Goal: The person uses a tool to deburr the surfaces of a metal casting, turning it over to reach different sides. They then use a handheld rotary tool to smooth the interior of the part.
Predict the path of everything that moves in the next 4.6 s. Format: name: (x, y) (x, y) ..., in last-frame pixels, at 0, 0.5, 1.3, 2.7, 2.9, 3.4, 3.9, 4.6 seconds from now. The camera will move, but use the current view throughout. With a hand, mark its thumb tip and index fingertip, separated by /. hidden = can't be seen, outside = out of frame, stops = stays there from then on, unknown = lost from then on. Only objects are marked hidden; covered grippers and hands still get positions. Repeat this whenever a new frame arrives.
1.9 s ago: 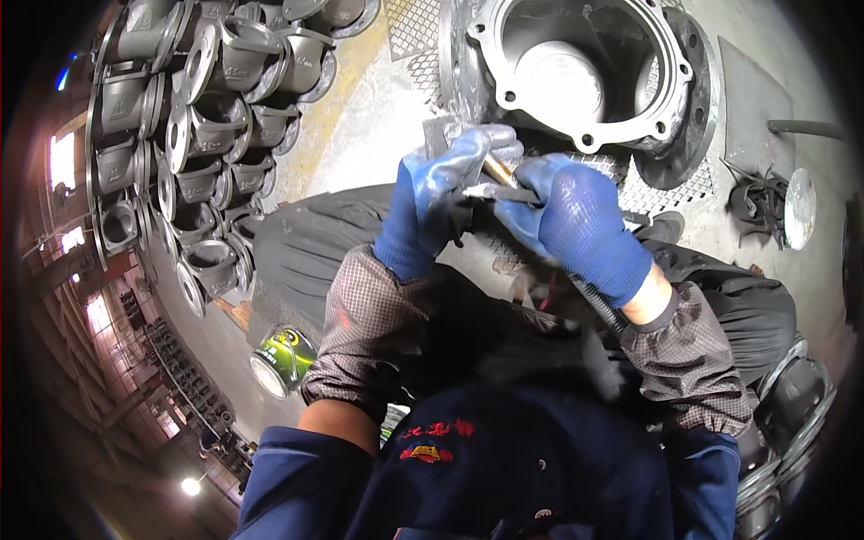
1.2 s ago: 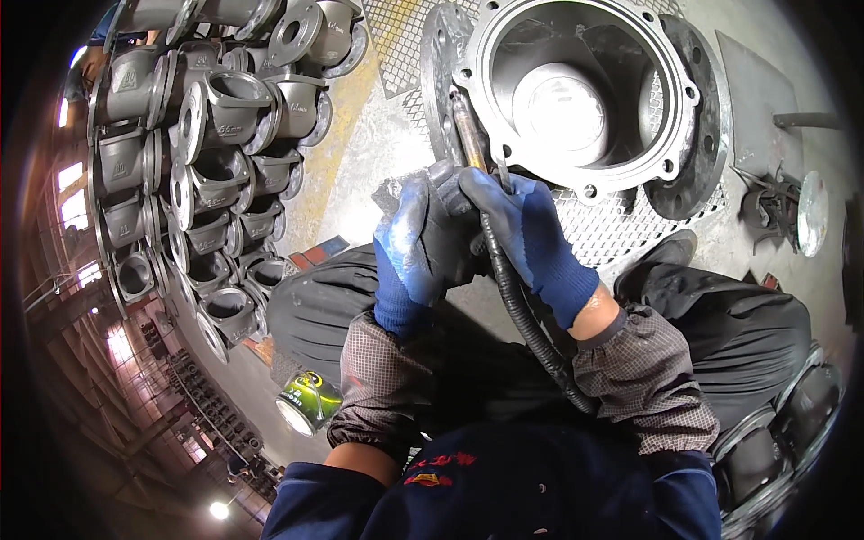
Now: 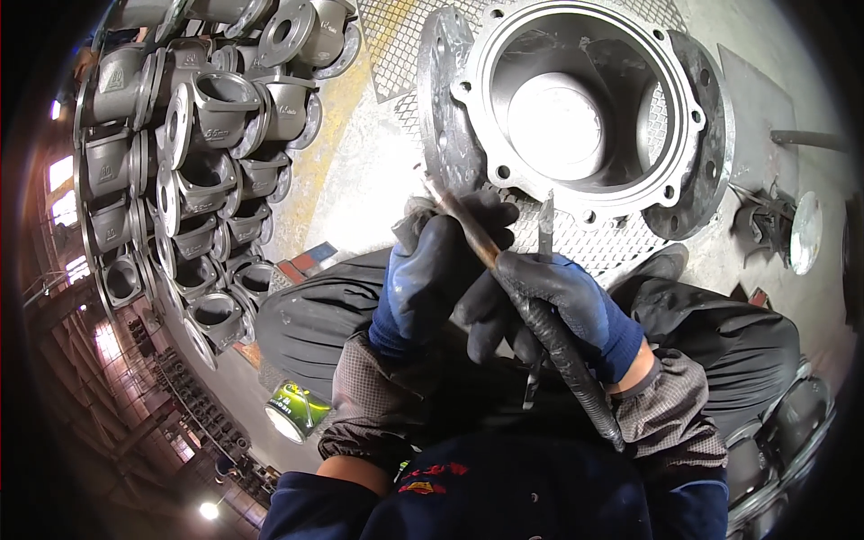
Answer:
rotary grinder with black hose: (489, 254) (504, 267) (569, 326) (573, 304) stops
thin metal scraper with taped end: (543, 290) (498, 326) hidden (786, 354) (779, 339) (775, 331) (766, 304) (698, 181)
folded gray sandpaper: (413, 227) (440, 246) hidden (615, 334) (610, 316) (616, 316) (548, 175) (434, 29)
left hand: (439, 218)/(479, 201) (483, 255)/(484, 245) (545, 331)/(552, 319) (645, 267)/(641, 275) (634, 249)/(633, 258) (639, 246)/(636, 252) (340, 60)/(355, 32) (443, 40)/(452, 42)
right hand: (504, 253)/(474, 312) (509, 305)/(522, 284) (606, 247)/(587, 247) (801, 321)/(801, 297) (794, 305)/(793, 284) (789, 297)/(789, 277) (834, 323)/(831, 291) (652, 119)/(596, 99)

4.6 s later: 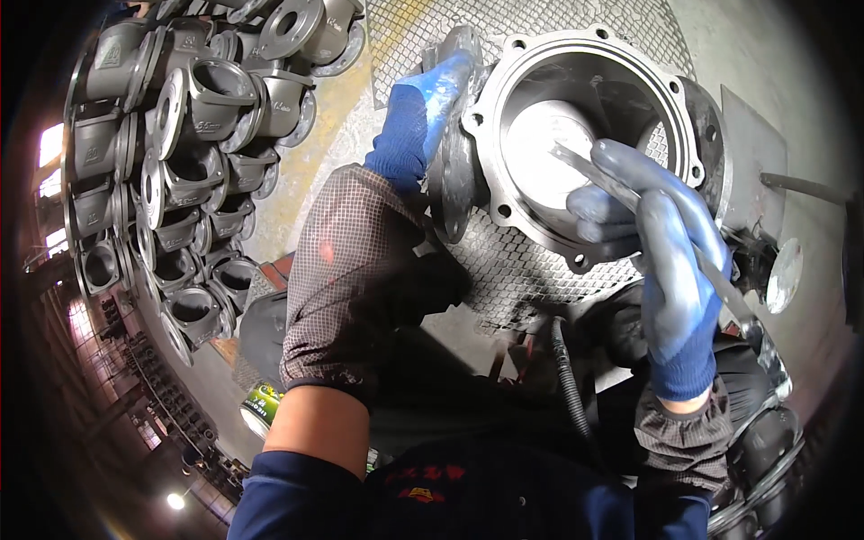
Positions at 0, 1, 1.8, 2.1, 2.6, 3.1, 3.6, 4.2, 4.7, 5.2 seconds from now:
thin metal scraper with taped end: (695, 254) (624, 65) (625, 87) (588, 84) (587, 19) (664, 157) (604, 58) (595, 36) (720, 191) (767, 267)
folded gray sandpaper: (452, 47) (437, 63) (436, 62) (438, 63) (437, 62) (432, 63) (438, 62) (440, 59) (430, 57) (435, 67)
left hand: (461, 62)/(467, 62) (471, 66)/(466, 69) (467, 58)/(468, 64) (467, 60)/(468, 66) (482, 82)/(469, 62) (472, 72)/(456, 67) (476, 68)/(466, 65) (478, 64)/(475, 63) (457, 61)/(467, 73) (449, 68)/(466, 67)
right hand: (665, 193)/(614, 159) (514, 94)/(510, 97) (502, 79)/(503, 103) (464, 103)/(476, 99) (474, 56)/(487, 75) (602, 105)/(569, 106) (498, 91)/(509, 86) (483, 63)/(493, 70) (699, 147)/(663, 130) (756, 213)/(739, 168)

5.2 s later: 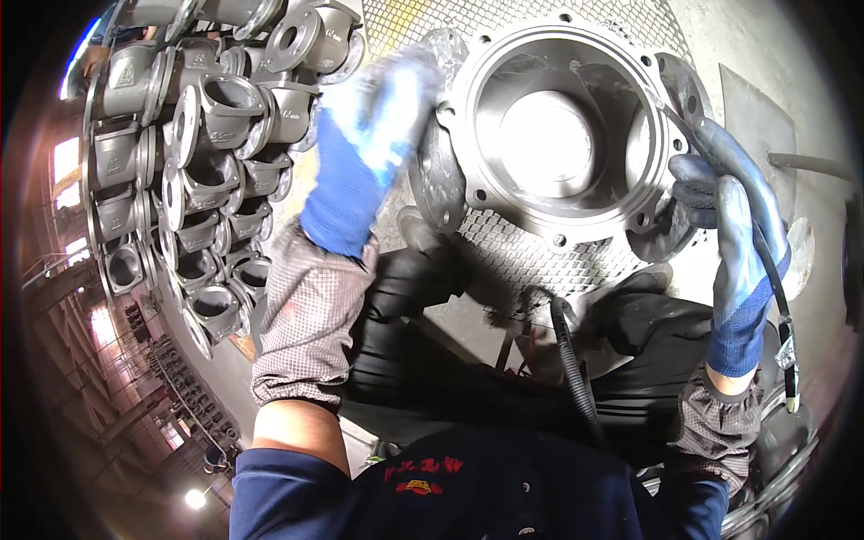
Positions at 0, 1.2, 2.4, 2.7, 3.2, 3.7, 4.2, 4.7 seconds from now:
large flanged metal valve casting: (559, 135) (559, 135) (559, 135) (558, 136) (571, 167) (566, 178) (566, 150) (560, 138)
thin metal scraper with taped end: (756, 236) (688, 248) (768, 221) (726, 154) (732, 219) (733, 223) (731, 166) (725, 200)
folded gray sandpaper: (405, 70) (621, 340) hidden hidden hidden hidden hidden hidden
left hand: (414, 69)/(435, 66) (637, 352)/(624, 346) (492, 197)/(487, 155) (416, 86)/(435, 84) (440, 142)/(431, 126) (427, 151)/(434, 141) (428, 118)/(428, 96) (403, 155)/(427, 147)
right hand: (736, 176)/(716, 132) (709, 244)/(697, 196) (781, 195)/(763, 161) (700, 160)/(714, 143) (702, 218)/(722, 204) (697, 223)/(719, 215) (714, 173)/(716, 160) (714, 202)/(714, 189)

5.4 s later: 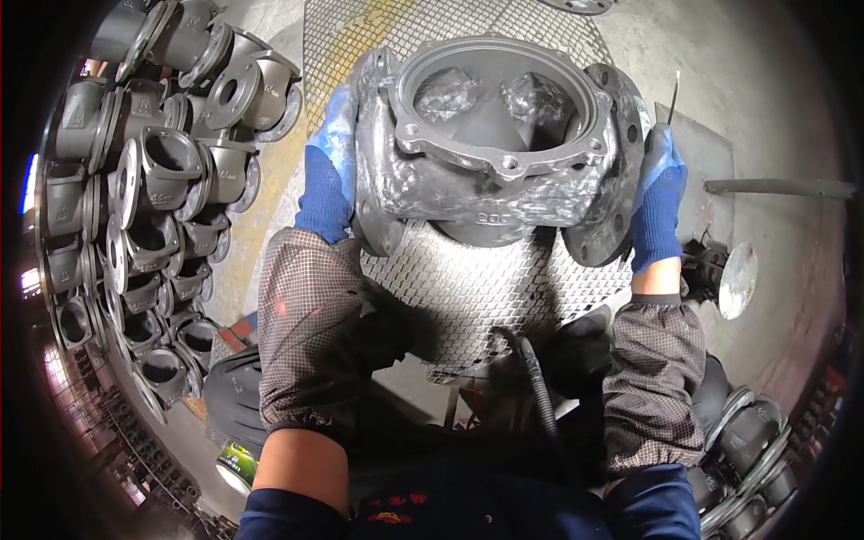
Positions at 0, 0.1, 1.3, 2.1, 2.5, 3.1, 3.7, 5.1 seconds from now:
large flanged metal valve casting: (497, 148) (495, 147) (479, 262) (500, 263) (493, 252) (493, 261) (473, 272) (486, 211)
thin metal scraper with taped end: (668, 124) (666, 121) (610, 233) hidden hidden (640, 231) (635, 247) hidden
folded gray sandpaper: hidden hidden hidden (299, 204) (510, 331) (306, 213) (287, 222) (410, 261)
left hand: (344, 87)/(372, 91) (344, 82)/(373, 85) (299, 233)/(337, 212) (323, 217)/(296, 174) (493, 347)/(505, 309) (326, 219)/(308, 181) (287, 229)/(303, 233) (402, 272)/(413, 243)
right hand: (662, 126)/(642, 132) (660, 122)/(640, 129) (611, 243)/(589, 246) (628, 225)/(603, 225) (626, 213)/(601, 215) (638, 242)/(626, 231) (621, 264)/(626, 246) (625, 159)/(622, 159)

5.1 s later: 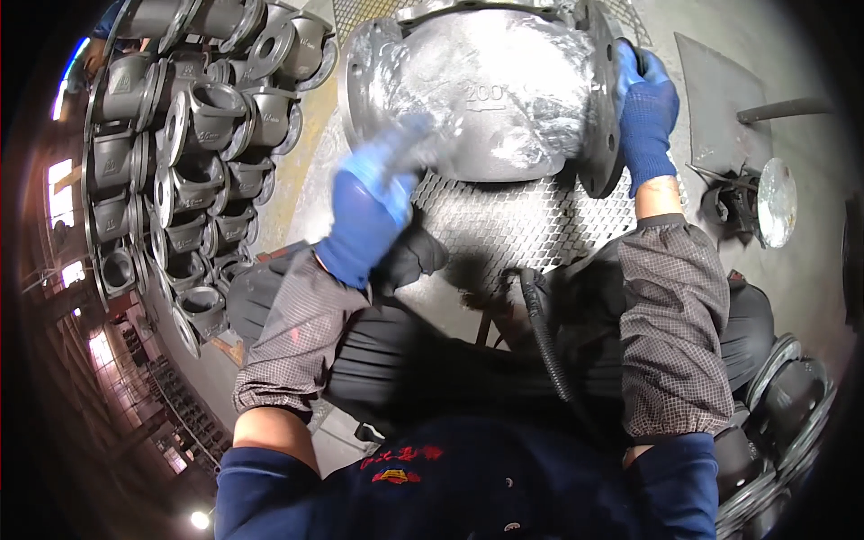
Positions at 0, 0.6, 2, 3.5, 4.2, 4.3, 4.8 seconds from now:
large flanged metal valve casting: (486, 92) (508, 70) (493, 126) (480, 39) (472, 38) stops
thin metal scraper with taped end: hidden hidden (644, 179) (639, 57) (626, 59) (625, 54) (626, 52)
folded gray sandpaper: (421, 146) outside (345, 153) (329, 39) outside outside (503, 43)
left hand: (414, 155)/(424, 130) (506, 36)/(512, 10) (370, 140)/(382, 133) (341, 46)/(356, 49) (499, 7)/outside outside (486, 20)/(521, 32)
right hand: (620, 45)/(623, 53) outside/(615, 9) (640, 152)/(623, 143) (627, 48)/(606, 54) (622, 48)/(605, 59) (615, 44)/(597, 55) (617, 43)/(602, 53)

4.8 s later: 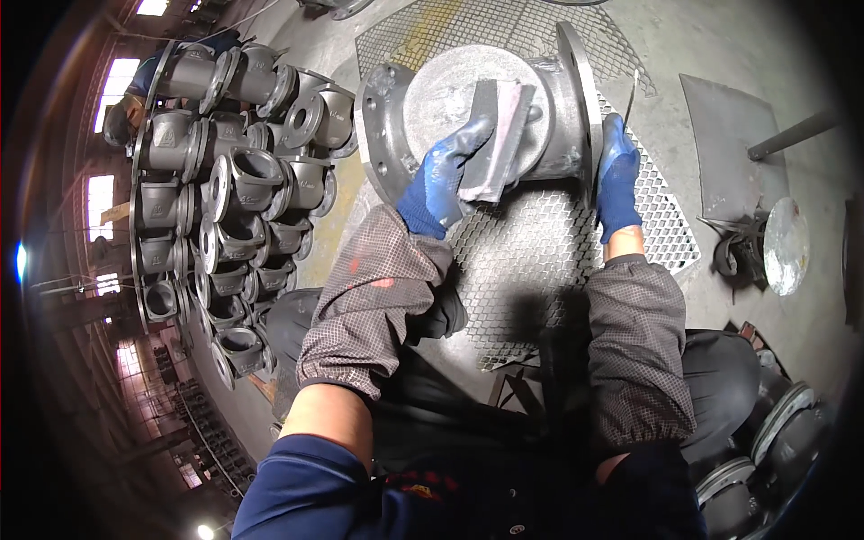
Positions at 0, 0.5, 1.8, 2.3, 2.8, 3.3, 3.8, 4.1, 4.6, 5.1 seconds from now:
large flanged metal valve casting: (478, 119) (473, 123) (475, 117) (477, 104) (493, 91) (486, 95) stops
thin metal scraper with taped end: (626, 119) (571, 176) hidden hidden hidden hidden hidden hidden (603, 4) (626, 116)
folded gray sandpaper: (497, 140) (502, 212) (371, 86) (366, 69) (423, 110) (458, 117) (446, 107) (528, 131) (397, 197) hidden
left hand: (479, 121)/(515, 125) (509, 172)/(547, 189) (368, 107)/(375, 76) (363, 85)/(383, 66) (402, 130)/(421, 94) (463, 144)/(468, 147) (479, 106)/(488, 122) (527, 150)/(516, 153) (388, 192)/(381, 180) (379, 145)/(393, 131)
right hand: (615, 113)/(606, 122) (529, 157)/(525, 141) (596, 77)/(605, 77) (599, 27)/(608, 38) (599, 15)/(609, 27) (597, 13)/(609, 26) (594, 12)/(603, 27) (588, 10)/(599, 24) (589, 15)/(601, 26) (614, 109)/(600, 108)

